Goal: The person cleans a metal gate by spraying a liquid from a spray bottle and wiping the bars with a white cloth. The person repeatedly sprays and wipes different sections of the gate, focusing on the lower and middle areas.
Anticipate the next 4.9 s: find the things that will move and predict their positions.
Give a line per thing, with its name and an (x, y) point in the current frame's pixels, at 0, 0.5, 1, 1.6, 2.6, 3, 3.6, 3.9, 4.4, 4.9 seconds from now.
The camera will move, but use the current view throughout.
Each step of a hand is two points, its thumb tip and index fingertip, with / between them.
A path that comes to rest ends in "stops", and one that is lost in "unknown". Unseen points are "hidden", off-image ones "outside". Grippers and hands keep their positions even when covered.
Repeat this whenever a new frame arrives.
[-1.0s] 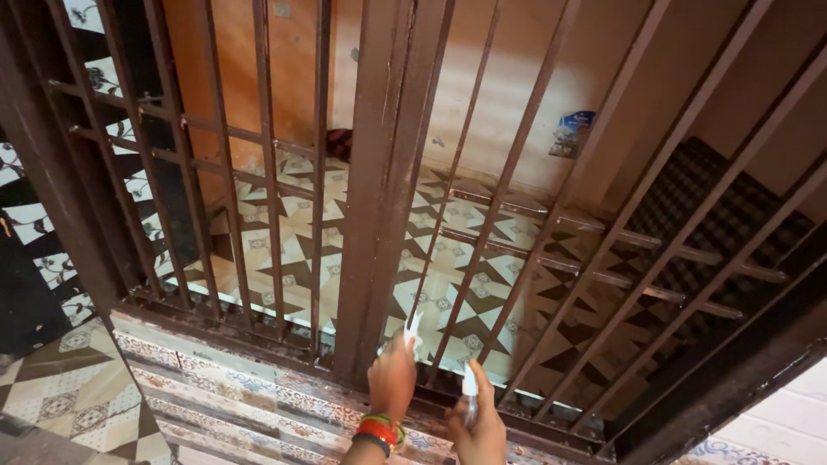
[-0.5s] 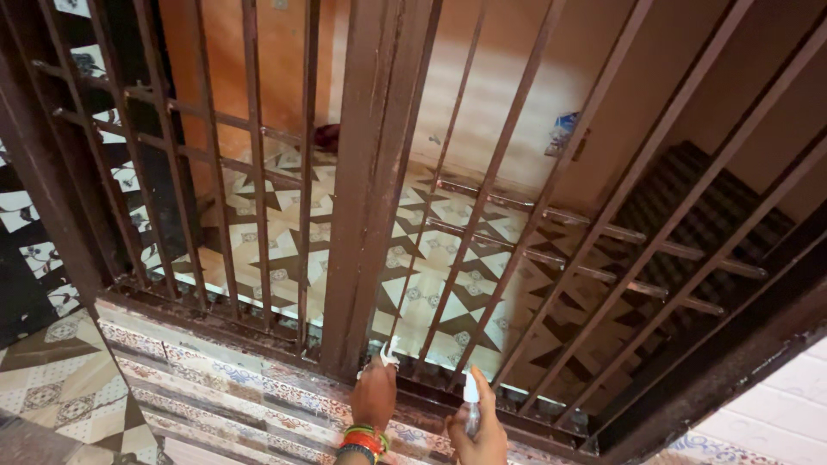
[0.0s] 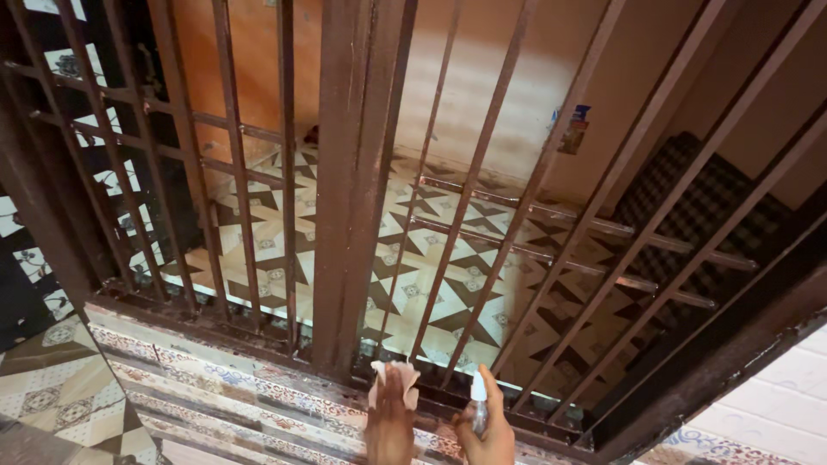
white cloth: (394, 380) (427, 292) (424, 343) (417, 353) (438, 298) (413, 365) (414, 388) (440, 375) (445, 365) (475, 322)
small clear spray bottle with white nozzle: (478, 404) (476, 409) (468, 403) (468, 394) (454, 392) (455, 419) (468, 412) (470, 417) (478, 422) (470, 418)
left hand: (403, 400)/(392, 366) (426, 305)/(430, 295) (423, 349)/(414, 342) (418, 361)/(411, 354) (436, 308)/(432, 305) (411, 379)/(413, 349) (412, 409)/(409, 375) (424, 393)/(429, 358) (443, 380)/(444, 365) (472, 321)/(472, 323)
right hand: (465, 424)/(486, 369) (461, 434)/(480, 374) (456, 432)/(477, 367) (456, 412)/(479, 362) (439, 412)/(465, 359) (439, 437)/(464, 381) (455, 435)/(472, 375) (457, 440)/(474, 379) (464, 446)/(480, 386) (456, 441)/(478, 383)

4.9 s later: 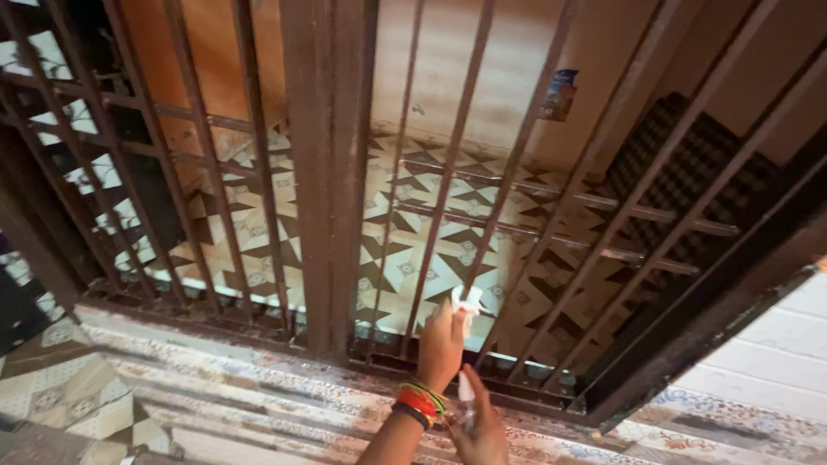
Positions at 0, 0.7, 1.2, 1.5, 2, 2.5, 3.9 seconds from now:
white cloth: (465, 306) (467, 313) (464, 325) (453, 352) (477, 287) (459, 338) (498, 351)
small clear spray bottle with white nozzle: (465, 399) (490, 370) (497, 357) (493, 379) (506, 368) (509, 380) (527, 381)
left hand: (462, 306)/(462, 308) (463, 316)/(460, 314) (461, 337)/(458, 334) (448, 359)/(455, 348) (471, 292)/(476, 281) (452, 341)/(449, 319) (492, 345)/(492, 330)
right hand: (452, 422)/(471, 365) (473, 385)/(500, 339) (482, 374)/(508, 335) (477, 393)/(506, 349) (485, 380)/(520, 334) (488, 390)/(520, 347) (509, 391)/(536, 351)

